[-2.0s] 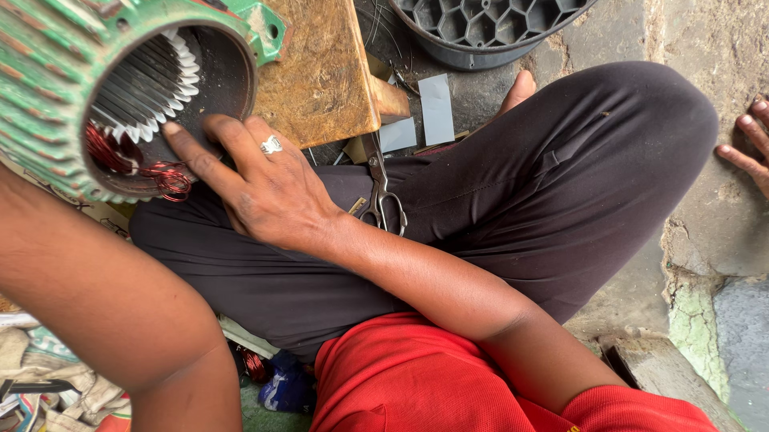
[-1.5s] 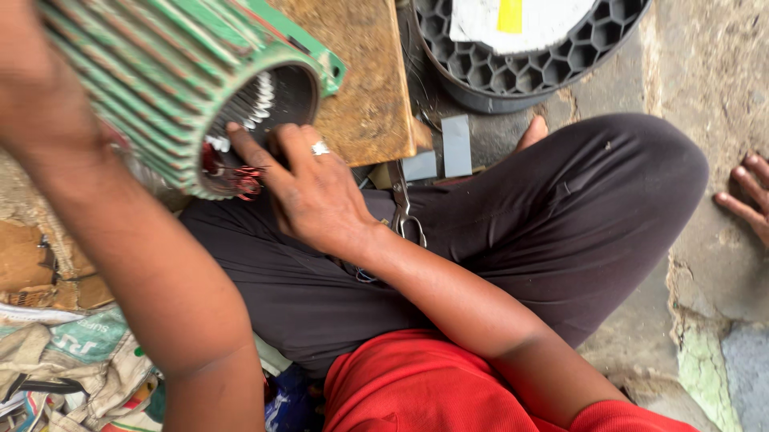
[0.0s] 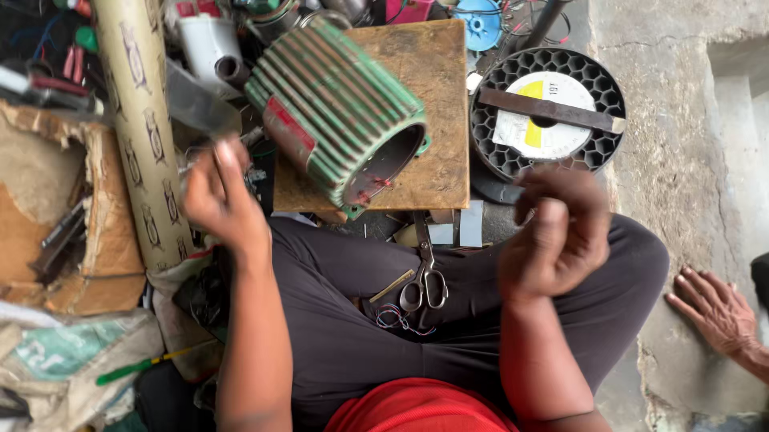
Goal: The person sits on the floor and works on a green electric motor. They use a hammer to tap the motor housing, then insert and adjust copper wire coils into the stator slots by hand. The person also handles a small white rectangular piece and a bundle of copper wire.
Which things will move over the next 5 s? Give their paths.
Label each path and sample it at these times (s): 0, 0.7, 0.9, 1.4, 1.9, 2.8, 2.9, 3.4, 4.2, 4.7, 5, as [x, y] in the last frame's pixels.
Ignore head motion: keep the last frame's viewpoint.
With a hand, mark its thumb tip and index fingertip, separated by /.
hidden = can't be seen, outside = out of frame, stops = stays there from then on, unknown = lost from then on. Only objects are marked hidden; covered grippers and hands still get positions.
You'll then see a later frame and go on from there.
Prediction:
bundle of copper wire coils: outside outside outside outside [129, 403] [506, 303] [507, 309] [507, 308] [520, 304] [509, 307] [512, 308]
left hand: [228, 149]/[240, 148] [262, 353]/[263, 353] [238, 357]/[234, 360] [220, 419]/[222, 429] [131, 402]/[149, 399] [503, 297]/[499, 268] [509, 298]/[507, 271] [502, 289]/[505, 274] [527, 342]/[530, 327] [519, 306]/[514, 274] [515, 300]/[502, 245]
right hand: [545, 206]/[513, 202] [398, 315]/[399, 299] [388, 317]/[392, 303] [395, 305]/[397, 287] [387, 308]/[384, 283] [538, 275]/[532, 264] [532, 282]/[530, 271] [515, 280]/[526, 286] [559, 260]/[558, 278] [528, 270]/[537, 287] [533, 266]/[540, 285]

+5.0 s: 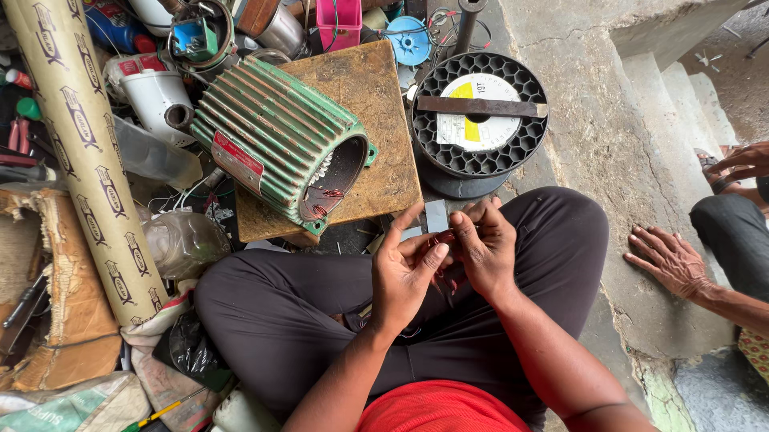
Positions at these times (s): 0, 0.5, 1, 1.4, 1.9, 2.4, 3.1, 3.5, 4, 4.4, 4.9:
bundle of copper wire coils: [443, 256] [444, 261] [435, 264] [424, 276] [425, 268] [432, 247] [429, 257] [429, 258] [432, 263] stops
left hand: [443, 247]/[423, 203] [445, 263]/[443, 230] [444, 259]/[426, 227] [417, 246]/[417, 220] [419, 252]/[418, 231] [406, 349]/[444, 304] [435, 250]/[424, 221] [431, 254]/[418, 205] [413, 246]/[412, 217] [411, 247]/[422, 263] [401, 237]/[408, 230]
right hand: [455, 216]/[466, 232] [449, 221]/[458, 233] [440, 239]/[452, 242] [420, 252]/[432, 251] [420, 260]/[426, 253] [451, 224]/[454, 226] [443, 235]/[444, 237] [440, 237]/[441, 236] [441, 243]/[443, 244] [430, 249]/[438, 251] [431, 246]/[439, 249]

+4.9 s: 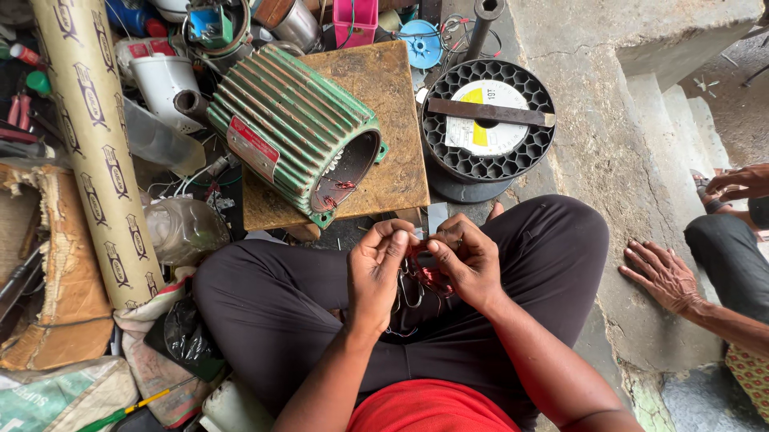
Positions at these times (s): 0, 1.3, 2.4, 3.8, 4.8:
bundle of copper wire coils: [429, 264] [449, 243] [421, 255] [402, 255] [400, 259]
left hand: [404, 234]/[412, 228] [445, 285]/[431, 246] [425, 274]/[432, 273] [407, 285]/[402, 288] [401, 286]/[407, 292]
right hand: [433, 245]/[441, 248] [501, 204]/[497, 210] [444, 214]/[432, 207] [417, 291]/[409, 272] [446, 251]/[439, 247]

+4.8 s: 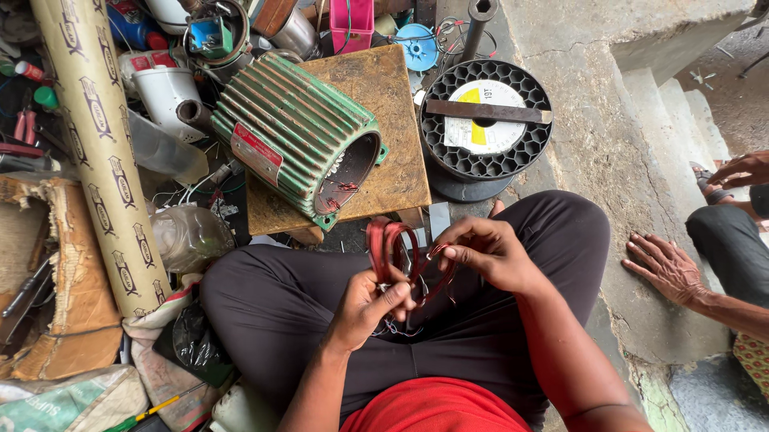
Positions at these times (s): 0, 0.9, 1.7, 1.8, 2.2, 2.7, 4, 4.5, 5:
bundle of copper wire coils: [402, 258] [393, 255] [405, 258] [407, 261] [414, 269] [389, 257] [387, 253] [389, 252] [382, 256]
left hand: [404, 285]/[410, 291] [407, 273]/[412, 275] [418, 281]/[419, 285] [413, 276]/[416, 281] [414, 279]/[426, 275] [385, 263]/[404, 242] [402, 270]/[407, 259] [391, 269]/[397, 263] [399, 266]/[409, 257]
right hand: [448, 249]/[441, 245] [443, 271]/[420, 259] [445, 262]/[444, 255] [441, 263]/[441, 253] [436, 260]/[428, 252] [417, 263]/[421, 241] [414, 267]/[419, 262] [412, 278]/[412, 277] [411, 273]/[420, 274]

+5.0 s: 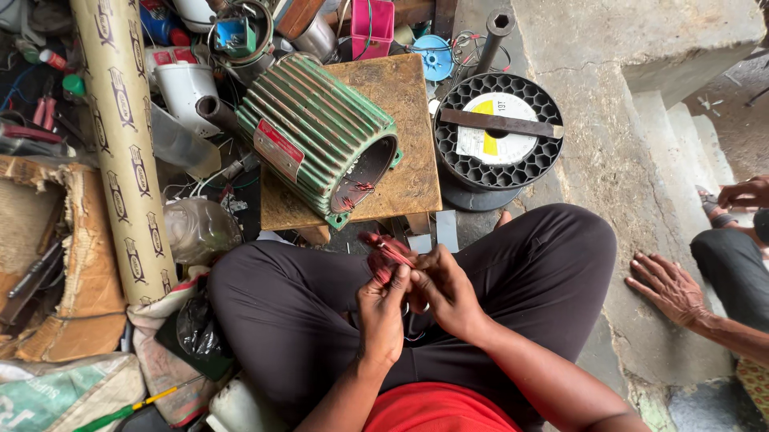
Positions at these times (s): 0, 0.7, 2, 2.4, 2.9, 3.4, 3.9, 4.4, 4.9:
bundle of copper wire coils: [388, 258] [380, 262] [379, 258] [385, 262] [371, 275] [369, 288] [377, 275] [371, 278] [369, 274]
left hand: [404, 268]/[415, 260] [367, 271]/[381, 276] [377, 273]/[387, 268] [376, 277]/[386, 271] [348, 282]/[352, 278] [332, 274]/[343, 278] [374, 279]/[387, 277] [391, 275]/[376, 255] [383, 267]/[384, 261]
right hand: [415, 276]/[424, 278] [397, 313]/[391, 300] [395, 272]/[397, 274] [388, 279]/[400, 286] [376, 320]/[387, 320] [395, 332]/[409, 329] [400, 274]/[396, 285] [415, 262]/[412, 278] [419, 258]/[415, 274]

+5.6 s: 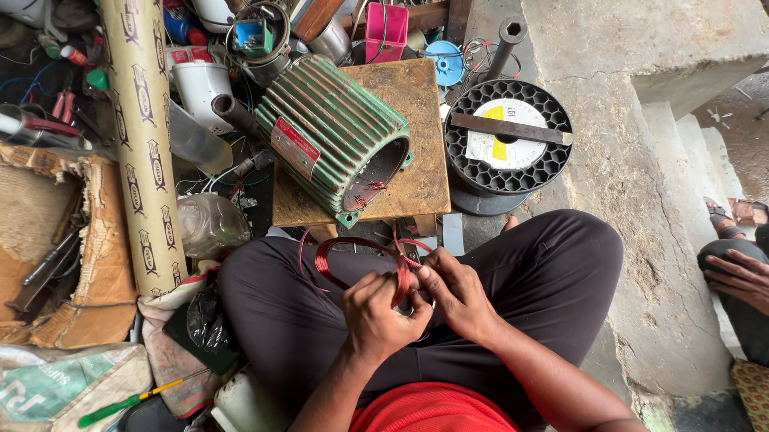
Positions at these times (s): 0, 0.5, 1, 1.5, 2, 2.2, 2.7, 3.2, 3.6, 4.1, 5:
bundle of copper wire coils: [379, 268] [394, 269] [405, 277] [404, 274] [399, 277] [390, 278] [374, 273] [382, 277] [382, 283] [410, 278] [417, 297]
left hand: [417, 290]/[409, 289] [422, 317]/[418, 315] [414, 332]/[409, 328] [423, 325]/[418, 319] [417, 312]/[398, 301] [348, 255]/[378, 273] [315, 253]/[337, 267] [401, 287]/[390, 277] [386, 284]/[369, 275] [402, 294]/[397, 292] [398, 314]/[400, 312]
right hand: [422, 269]/[427, 277] [420, 286]/[441, 301] [434, 284]/[439, 305] [426, 287]/[420, 308] [436, 274]/[437, 306] [431, 277]/[428, 282] [391, 308]/[399, 301] [404, 289]/[405, 276] [405, 291]/[412, 291] [422, 285]/[422, 282] [422, 317]/[410, 306]

